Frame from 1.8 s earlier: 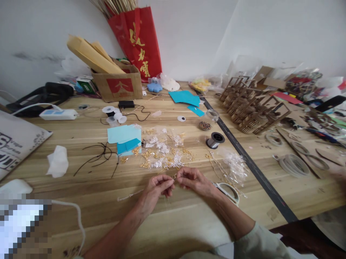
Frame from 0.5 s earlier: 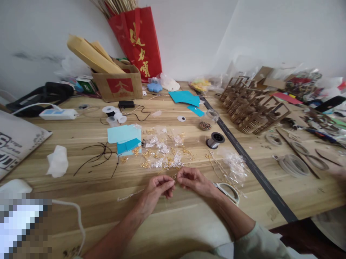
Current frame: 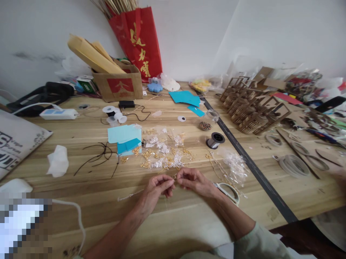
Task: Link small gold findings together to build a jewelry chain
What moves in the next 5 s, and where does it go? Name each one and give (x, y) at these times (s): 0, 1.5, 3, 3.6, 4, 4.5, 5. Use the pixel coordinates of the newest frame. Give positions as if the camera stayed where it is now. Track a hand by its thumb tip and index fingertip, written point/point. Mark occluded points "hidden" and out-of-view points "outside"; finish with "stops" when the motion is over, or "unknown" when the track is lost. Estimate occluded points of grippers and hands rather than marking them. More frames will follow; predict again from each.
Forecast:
left hand: (175, 181)/(174, 184) (175, 181)/(174, 184) (174, 181)/(173, 183) (175, 182)/(175, 185) (175, 182)/(175, 186) (178, 186)/(176, 190) (177, 185)/(176, 192)

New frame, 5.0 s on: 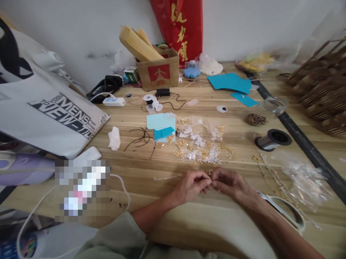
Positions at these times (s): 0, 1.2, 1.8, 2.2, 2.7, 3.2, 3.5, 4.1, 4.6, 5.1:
left hand: (215, 182)/(212, 188) (209, 183)/(212, 188) (209, 183)/(209, 187) (209, 183)/(210, 189) (208, 182)/(207, 189) (208, 182)/(207, 189) (209, 183)/(207, 189) (209, 183)/(210, 187) (206, 175)/(211, 178) (205, 175)/(211, 173)
right hand: (212, 183)/(214, 185) (210, 186)/(211, 186) (210, 186)/(211, 190) (209, 185)/(212, 190) (210, 186)/(211, 188) (210, 188)/(212, 188) (211, 186)/(214, 189) (213, 186)/(214, 189) (219, 184)/(222, 186) (219, 182)/(223, 185)

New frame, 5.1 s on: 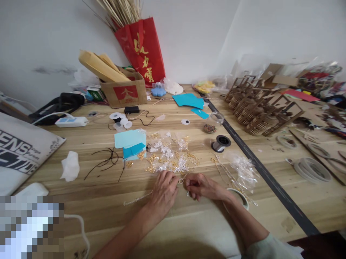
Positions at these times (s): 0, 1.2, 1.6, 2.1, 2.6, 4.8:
smartphone with lit screen: (28, 232) (28, 232) (28, 232) (28, 232) (28, 232) (16, 250)
left hand: (175, 186)/(180, 183) (180, 184)/(181, 184) (179, 183)/(181, 185) (179, 184)/(181, 184) (179, 185)/(179, 189) (29, 246)/outside

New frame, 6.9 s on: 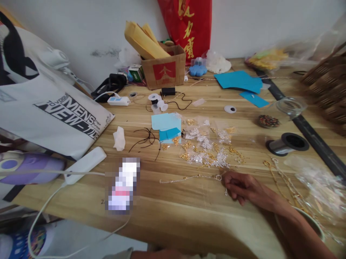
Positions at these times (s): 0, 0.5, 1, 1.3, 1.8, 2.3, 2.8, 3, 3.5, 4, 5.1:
thin gold chain with ring clasp: (218, 177) (218, 177) (217, 176) (211, 177) (208, 176) (217, 176) (217, 176) (217, 177) (218, 176) (214, 175) (221, 175)
right hand: (224, 185)/(230, 190) (224, 186)/(229, 190) (226, 187)/(229, 191) (234, 194)/(225, 191) (228, 192)/(225, 193) (232, 192)/(233, 196) (233, 193)/(234, 197) (231, 193)/(231, 196) (230, 189)/(231, 194) (231, 189)/(231, 195) (232, 183)/(234, 186)

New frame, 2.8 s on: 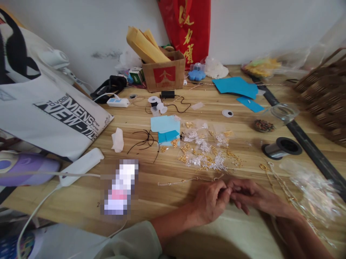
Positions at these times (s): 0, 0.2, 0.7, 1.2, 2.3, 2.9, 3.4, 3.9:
left hand: (229, 191)/(227, 198) (228, 191)/(227, 198) (228, 190)/(226, 196) (228, 188)/(227, 194) (221, 177)/(219, 174) (217, 181)/(218, 179) (215, 180)/(219, 180) (214, 179)/(218, 182)
right hand: (230, 196)/(231, 200) (229, 195)/(229, 199) (227, 192)/(228, 197) (229, 192)/(229, 198) (229, 186)/(231, 189) (232, 187)/(233, 188) (233, 189)/(233, 189) (236, 191)/(236, 191)

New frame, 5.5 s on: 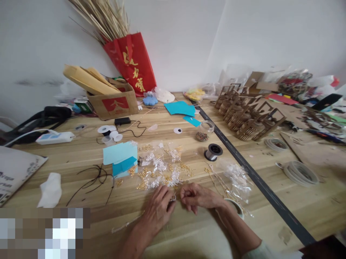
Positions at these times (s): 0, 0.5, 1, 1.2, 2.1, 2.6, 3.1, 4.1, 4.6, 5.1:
left hand: (172, 200)/(175, 200) (170, 198)/(170, 199) (169, 198)/(171, 201) (170, 197)/(170, 200) (174, 193)/(170, 197) (175, 195)/(172, 200) (175, 202)/(175, 197) stops
right hand: (182, 205)/(184, 203) (182, 205)/(184, 203) (182, 205)/(184, 203) (181, 205)/(184, 203) (175, 209)/(178, 207) (175, 208)/(178, 206) (174, 203)/(178, 202) (174, 202)/(177, 202) (173, 201)/(176, 200) (174, 199)/(176, 198)

